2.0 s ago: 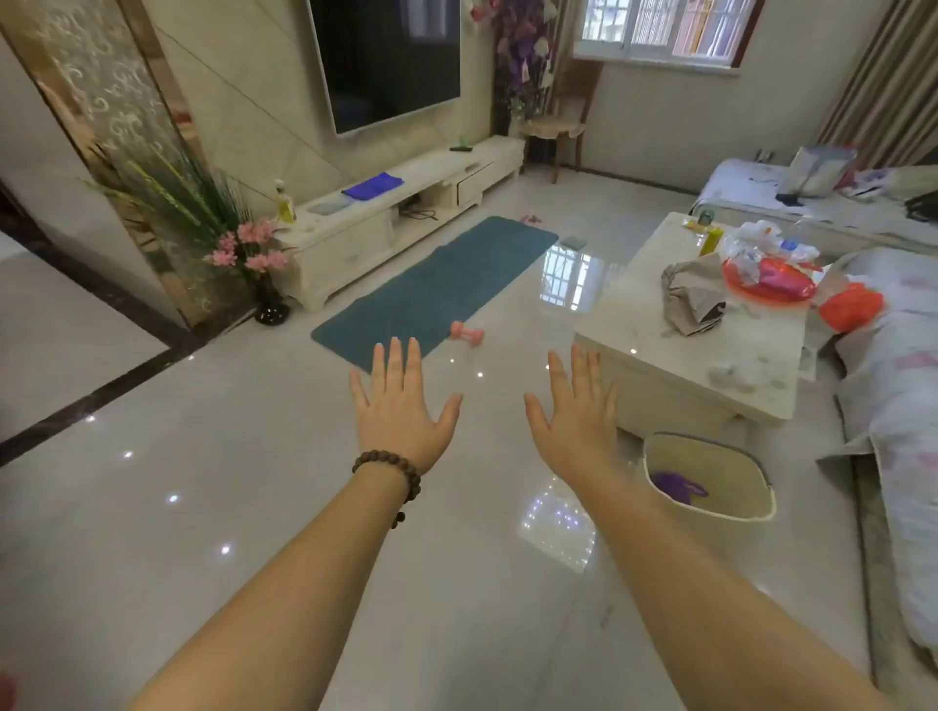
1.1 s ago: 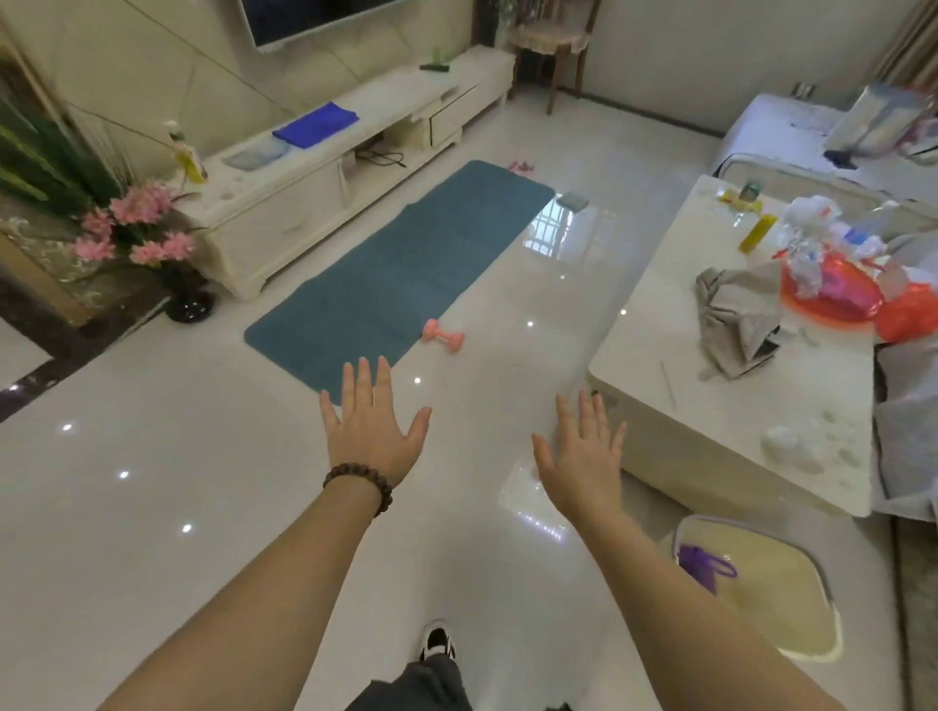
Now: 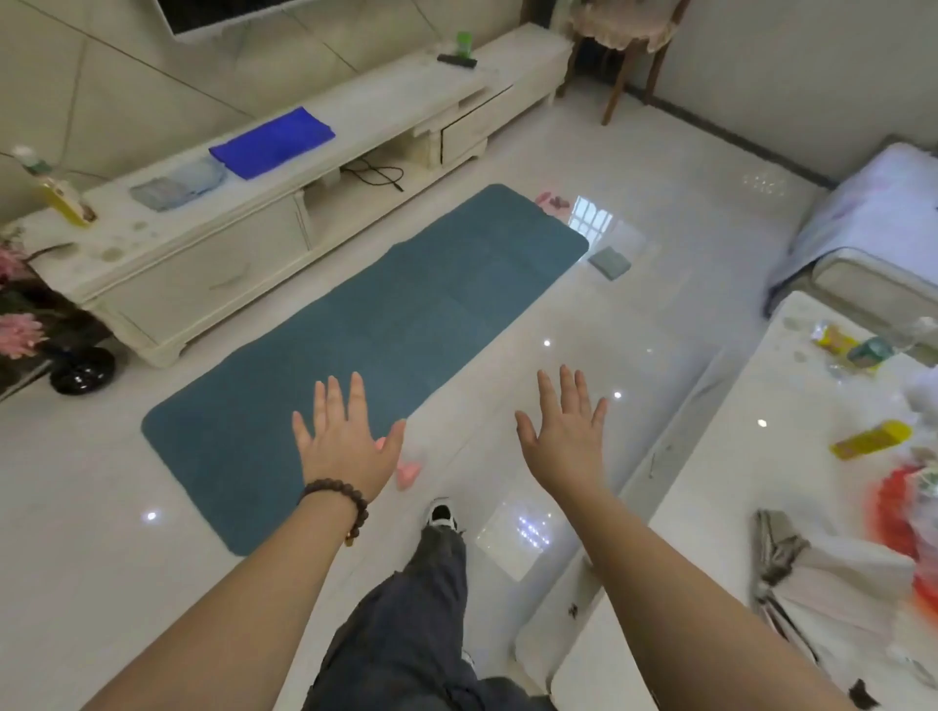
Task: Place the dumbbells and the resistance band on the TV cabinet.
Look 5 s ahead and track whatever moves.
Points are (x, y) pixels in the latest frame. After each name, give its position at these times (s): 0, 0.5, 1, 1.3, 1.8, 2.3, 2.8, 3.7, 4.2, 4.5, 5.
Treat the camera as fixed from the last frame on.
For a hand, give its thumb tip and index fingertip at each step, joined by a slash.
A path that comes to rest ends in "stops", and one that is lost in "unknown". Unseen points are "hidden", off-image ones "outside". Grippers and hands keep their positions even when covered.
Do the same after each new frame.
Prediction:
pink dumbbell: (399, 468) (399, 468) (399, 468) (399, 468) (399, 468) (396, 440) (393, 304) (593, 160) (674, 115) (663, 101) (625, 58)
left hand: (396, 415)/(349, 372) (376, 297)/(330, 284) (365, 332)/(325, 345) (387, 398)/(363, 418) (398, 449)/(381, 469) (398, 434)/(397, 441) (400, 301)/(395, 307) (599, 161)/(591, 161) (681, 114)/(675, 115) (671, 100)/(664, 101) (633, 55)/(626, 58)
right hand: (524, 405)/(547, 367) (461, 258)/(467, 233) (415, 277)/(408, 261) (409, 335)/(399, 323) (414, 399)/(402, 390) (404, 383)/(390, 373) (425, 246)/(412, 232) (676, 158)/(692, 145) (757, 115)/(767, 105) (740, 91)/(746, 82) (683, 40)/(683, 32)

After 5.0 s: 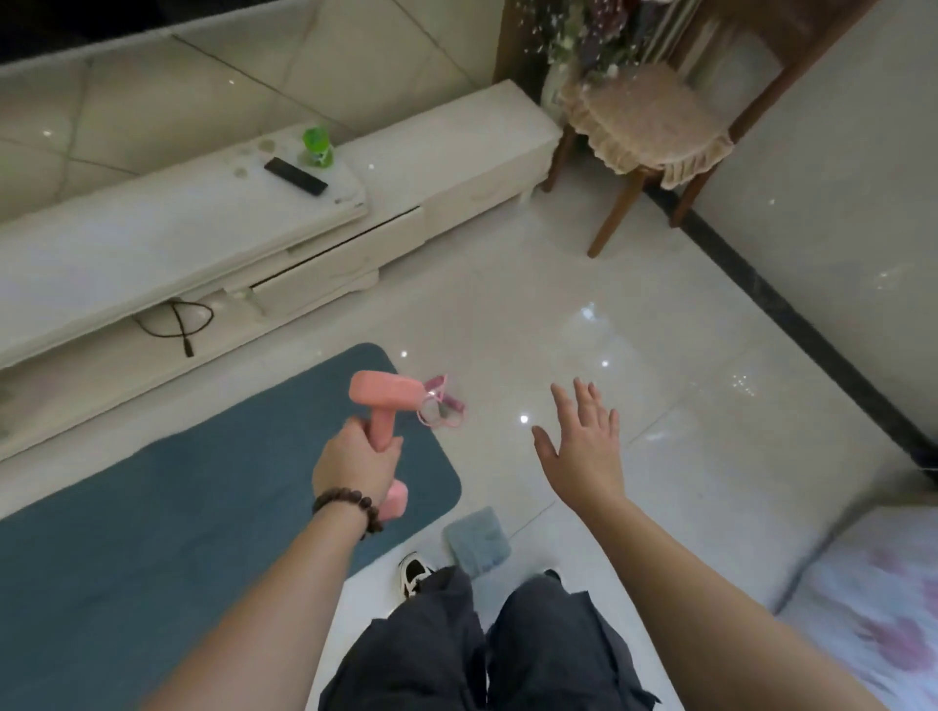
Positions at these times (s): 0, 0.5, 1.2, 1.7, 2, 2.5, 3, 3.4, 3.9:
pink dumbbell: (381, 432) (456, 258) (449, 302) (430, 381) (432, 388) (433, 387) (433, 346) (457, 213) (558, 66)
pink resistance band: (441, 405) (441, 405) (441, 405) (441, 405) (439, 409) (443, 407) (454, 368) (461, 290) (547, 174)
left hand: (397, 435)/(379, 437) (408, 368)/(398, 380) (447, 410)/(443, 418) (442, 438)/(439, 444) (448, 439)/(447, 444) (450, 435)/(448, 440) (449, 411)/(447, 417) (441, 338)/(439, 348) (477, 220)/(469, 230)
right hand: (539, 420)/(560, 378) (504, 278)/(495, 249) (473, 323)/(453, 305) (436, 396)/(420, 371) (450, 416)/(428, 386) (444, 403)/(429, 382) (454, 369)/(434, 347) (460, 289)/(439, 258) (550, 165)/(535, 129)

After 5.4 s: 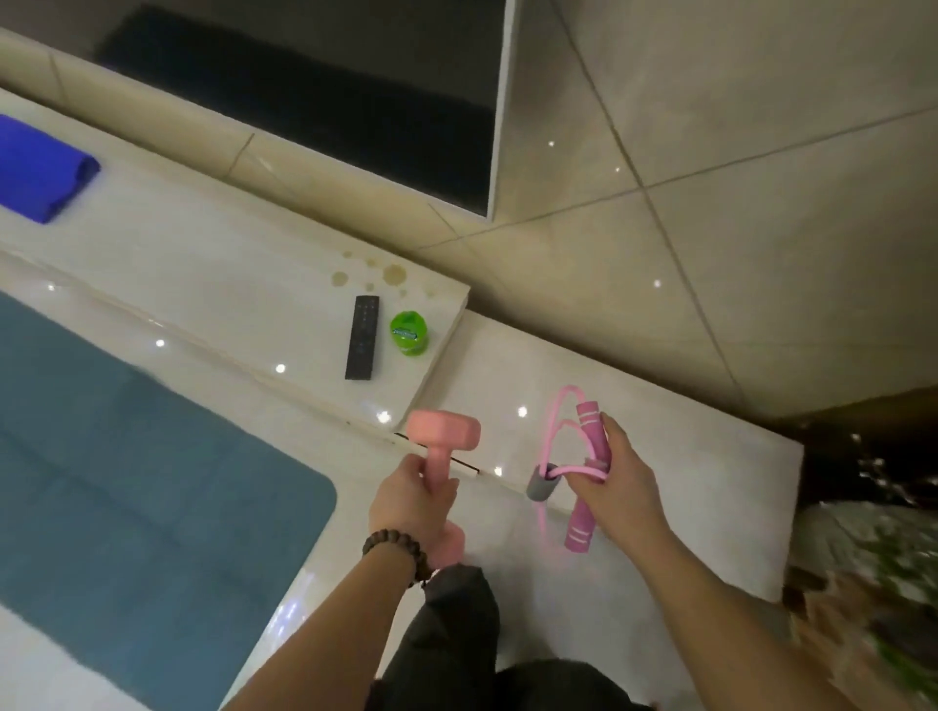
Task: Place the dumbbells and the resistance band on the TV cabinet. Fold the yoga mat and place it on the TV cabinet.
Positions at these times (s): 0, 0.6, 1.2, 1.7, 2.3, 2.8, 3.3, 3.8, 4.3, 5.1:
pink dumbbell: (438, 469) (467, 420) (459, 415) (460, 413) (458, 413) stops
pink resistance band: (572, 469) (519, 393) (500, 377) (500, 377) (479, 357) stops
left hand: (451, 478)/(439, 477) (477, 422)/(473, 426) (482, 404)/(458, 411) (500, 427)/(482, 407) (499, 427)/(481, 409) (498, 433)/(479, 418) (498, 425)/(465, 406) (458, 417)/(417, 400) (364, 639)/(295, 639) outside
right hand: (564, 465)/(589, 414) (512, 390)/(510, 356) (498, 390)/(503, 338) (504, 370)/(514, 335) (482, 351)/(496, 330) (499, 371)/(492, 360) (506, 392)/(504, 354) (520, 396)/(513, 354) (452, 538)/(430, 483) outside

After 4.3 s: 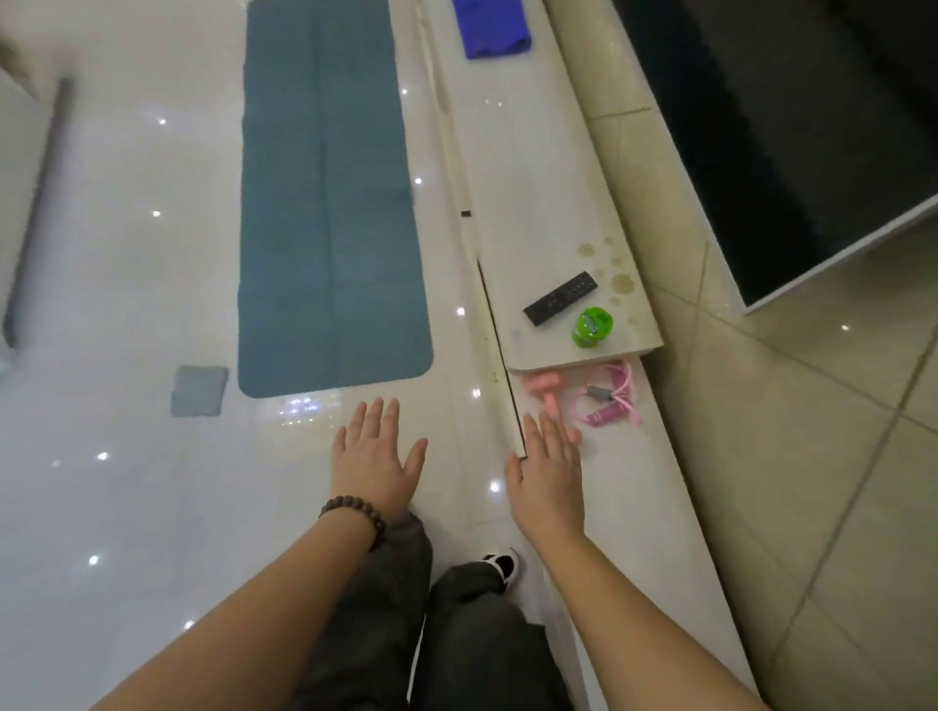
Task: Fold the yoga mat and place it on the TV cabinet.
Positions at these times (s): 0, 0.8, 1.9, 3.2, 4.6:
left hand: (420, 432)/(390, 393) outside outside outside (316, 124)/(330, 118)
right hand: (512, 446)/(531, 408) outside outside outside (327, 153)/(339, 156)

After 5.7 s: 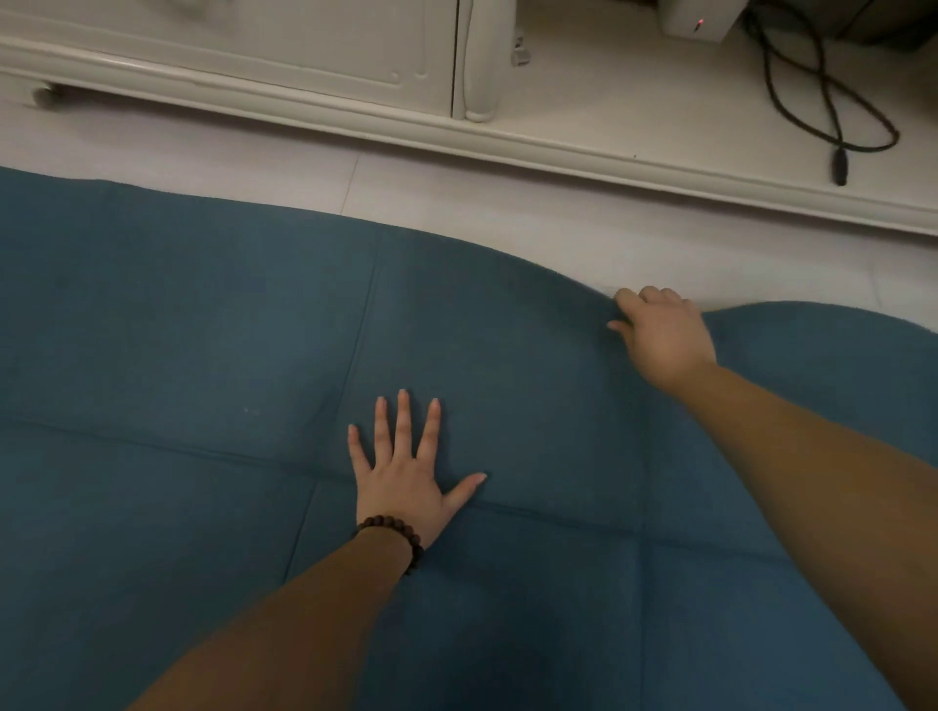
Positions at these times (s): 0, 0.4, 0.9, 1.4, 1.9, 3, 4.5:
teal and green yoga mat: (506, 491) (507, 517) (479, 592) (448, 609) (458, 605) (492, 577) (445, 523)
left hand: (481, 468)/(429, 397) (505, 441)/(475, 358) (376, 544)/(390, 537) outside outside (498, 477)/(459, 428) outside/(81, 649)
right hand: (617, 314)/(629, 308) (639, 407)/(649, 405) (678, 626)/(703, 640) outside outside (693, 496)/(720, 485) outside/(195, 651)

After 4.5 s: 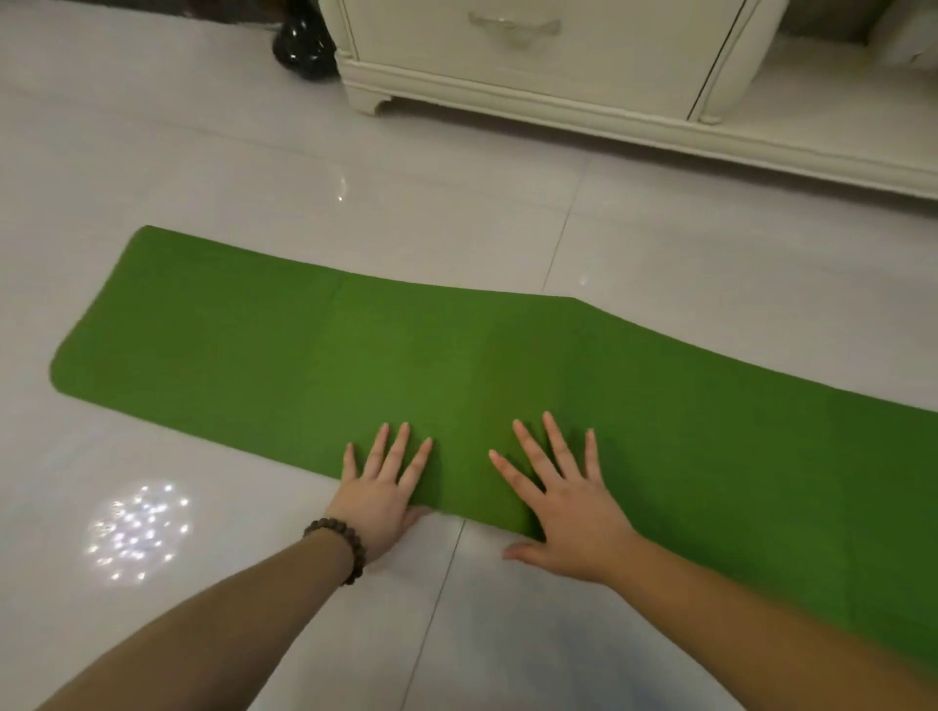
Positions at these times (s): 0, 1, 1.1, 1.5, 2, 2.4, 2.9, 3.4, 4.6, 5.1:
teal and green yoga mat: (645, 440) (631, 455) (633, 456) (634, 456) (564, 444) stops
left hand: (436, 499)/(420, 432) (303, 466)/(374, 411) (310, 468)/(375, 407) (433, 493)/(428, 427) (761, 581)/(792, 499) outside outside outside outside outside
right hand: (500, 545)/(499, 447) (540, 514)/(491, 457) (545, 512)/(487, 455) (495, 544)/(483, 481) outside outside outside outside outside outside

